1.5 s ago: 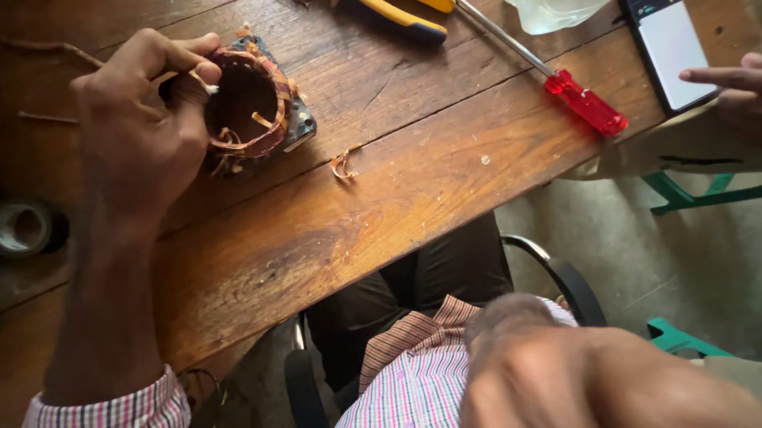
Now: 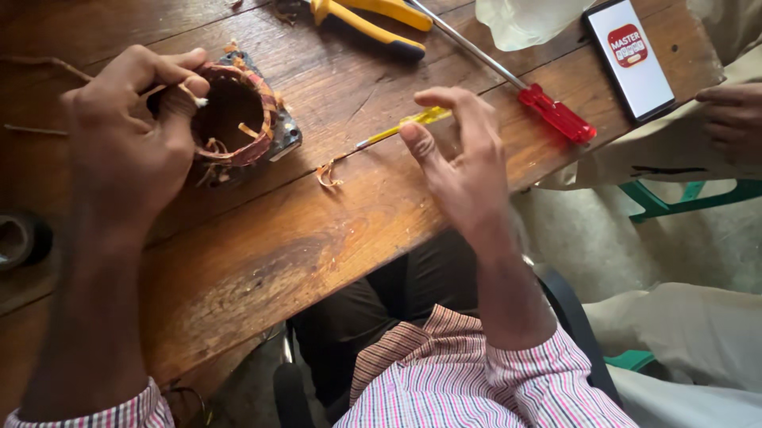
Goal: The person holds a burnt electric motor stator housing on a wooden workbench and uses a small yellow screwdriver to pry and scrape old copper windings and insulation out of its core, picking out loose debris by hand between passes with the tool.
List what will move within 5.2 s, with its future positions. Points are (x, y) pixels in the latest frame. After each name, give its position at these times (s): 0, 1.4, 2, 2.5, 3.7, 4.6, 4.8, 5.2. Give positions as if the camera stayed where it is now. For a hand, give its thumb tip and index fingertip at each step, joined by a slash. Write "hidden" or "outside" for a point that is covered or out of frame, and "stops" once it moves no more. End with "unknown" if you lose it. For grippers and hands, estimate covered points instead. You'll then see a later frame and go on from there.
burnt motor stator housing: (232, 115) (279, 124) (279, 127) (275, 133) (270, 128) (278, 132) stops
small yellow screwdriver: (398, 130) (318, 159) (322, 147) (329, 141) (296, 154) (400, 101) (396, 108) (396, 108)
left hand: (189, 83)/(195, 83) (254, 110)/(256, 100) (262, 111)/(255, 95) (256, 109)/(251, 84) (234, 182)/(225, 174) (226, 183)/(229, 179) (223, 185)/(225, 180) (225, 185)/(222, 180)
right hand: (412, 127)/(429, 97) (298, 157)/(331, 146) (288, 142)/(324, 133) (295, 137)/(334, 116) (244, 153)/(270, 136) (426, 110)/(436, 90) (577, 83)/(584, 61) (662, 72)/(654, 67)

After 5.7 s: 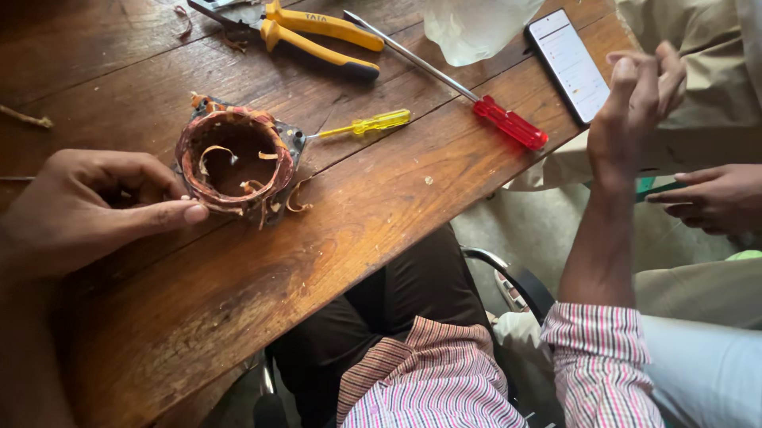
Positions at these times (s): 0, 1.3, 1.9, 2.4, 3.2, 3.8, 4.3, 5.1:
burnt motor stator housing: (237, 158) (235, 161) (236, 160) (237, 161) (237, 161) (239, 158) (244, 154) (269, 138)
small yellow screwdriver: (360, 126) (360, 126) (360, 126) (360, 126) (360, 126) (356, 127) (382, 114) (429, 95)
left hand: (185, 217)/(181, 210) (180, 212)/(183, 210) (179, 210)/(182, 207) (178, 211)/(181, 207) (180, 223)/(180, 206) (193, 222)/(191, 203) (210, 223)/(205, 205) (273, 203)/(255, 157)
right hand: (630, 72)/(611, 67) (631, 63)/(596, 61) (609, 60)/(597, 37) (608, 58)/(604, 32) (380, 123)/(382, 95) (361, 139)/(360, 111) (373, 121)/(382, 108) (413, 98)/(434, 69)

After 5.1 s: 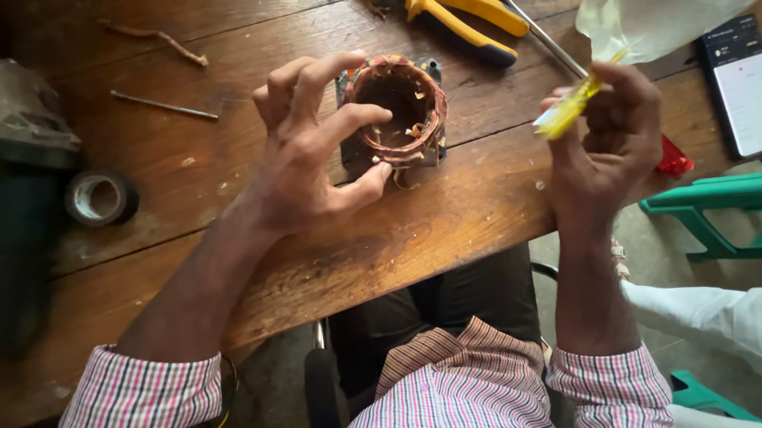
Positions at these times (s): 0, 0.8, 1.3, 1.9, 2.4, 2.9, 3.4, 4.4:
small yellow screwdriver: (577, 99) (473, 92) (464, 114) (471, 110) (471, 113) (478, 113) outside (657, 114)
left hand: (379, 179)/(375, 131) (383, 175)/(367, 133) (388, 180)/(382, 124) (419, 136)/(409, 118) (402, 126)/(394, 120) (408, 124)/(382, 134) (403, 127)/(378, 141) (407, 130)/(386, 136)
right hand: (557, 99)/(592, 70) (462, 94)/(529, 34) (450, 118)/(522, 94) (465, 118)/(531, 114) (467, 116)/(536, 111) (473, 114)/(545, 101) outside (636, 109)/(645, 98)

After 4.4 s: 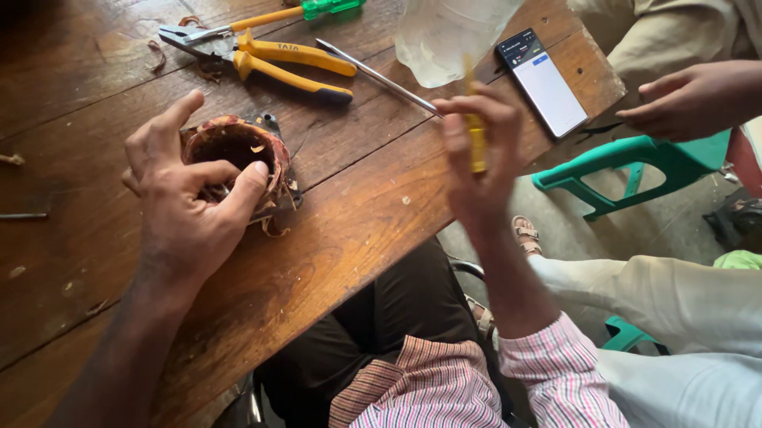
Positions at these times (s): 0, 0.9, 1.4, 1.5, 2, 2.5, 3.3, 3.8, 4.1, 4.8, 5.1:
small yellow screwdriver: (474, 119) (426, 133) (469, 118) (501, 94) (367, 148) (362, 156) (363, 157) (367, 156) (367, 155) (484, 117) (614, 80)
left hand: (264, 178)/(247, 188) (259, 188)/(248, 189) (245, 152)/(231, 173) (246, 152)/(232, 171) (274, 190)/(252, 182) (264, 186)/(258, 165) (277, 191)/(254, 173) (281, 194)/(255, 179) (279, 194)/(255, 188) (289, 199)/(252, 189) (300, 204)/(251, 188)
right hand: (451, 119)/(454, 109) (406, 139)/(408, 123) (441, 123)/(452, 101) (472, 107)/(488, 82) (348, 172)/(352, 143) (337, 179)/(344, 152) (342, 179)/(349, 153) (345, 177)/(352, 150) (344, 176)/(351, 149) (460, 124)/(452, 106) (584, 90)/(588, 67)

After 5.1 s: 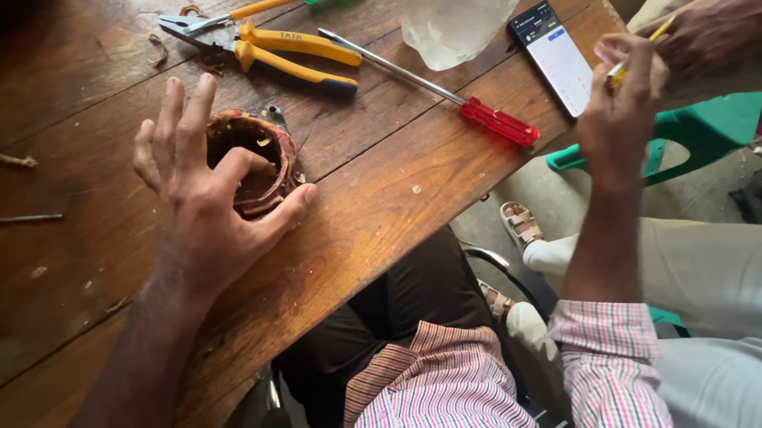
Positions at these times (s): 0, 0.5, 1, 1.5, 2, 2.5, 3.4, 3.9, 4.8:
small yellow screwdriver: (637, 55) (626, 66) (649, 72) (638, 77) (614, 69) (617, 75) (447, 135) (444, 135) (452, 134)
left hand: (311, 196)/(262, 182) (307, 197)/(259, 185) (308, 198)/(259, 189) (306, 195)/(259, 196) (307, 195)/(255, 200) (308, 196)/(254, 199) (295, 182)/(255, 140) (296, 184)/(255, 187) (268, 175)/(250, 168)
right hand: (605, 66)/(609, 42) (602, 74)/(605, 54) (623, 79)/(627, 60) (616, 77)/(623, 55) (600, 79)/(601, 55) (603, 76)/(609, 55) (428, 147)/(422, 118) (430, 145)/(422, 105) (438, 141)/(426, 111)

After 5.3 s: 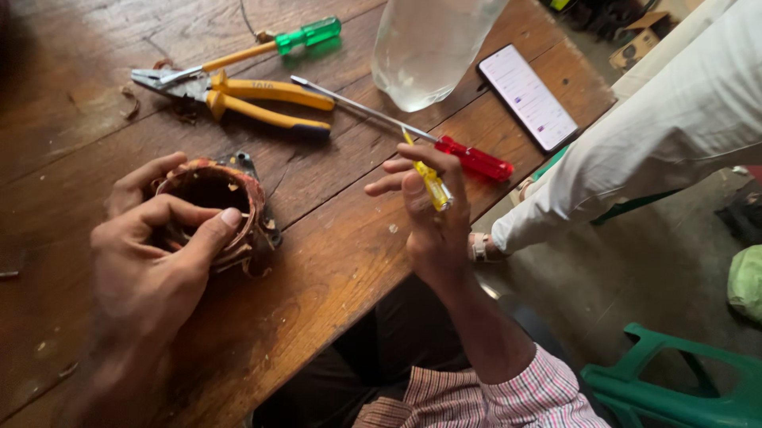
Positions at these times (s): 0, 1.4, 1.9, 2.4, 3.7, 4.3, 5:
small yellow screwdriver: (425, 172) (598, 101) (601, 97) (598, 85) (599, 78) (595, 77) (564, 73)
left hand: (231, 219)/(224, 219) (221, 213)/(205, 232) (221, 211)/(206, 230) (221, 211)/(203, 232) (225, 223)/(199, 237) (227, 220)/(216, 225) (226, 221)/(216, 220)
right hand: (414, 180)/(407, 150) (588, 91)/(589, 80) (588, 86)/(583, 80) (587, 73)/(585, 66) (587, 69)/(582, 59) (584, 66)/(579, 56) (550, 72)/(549, 61)

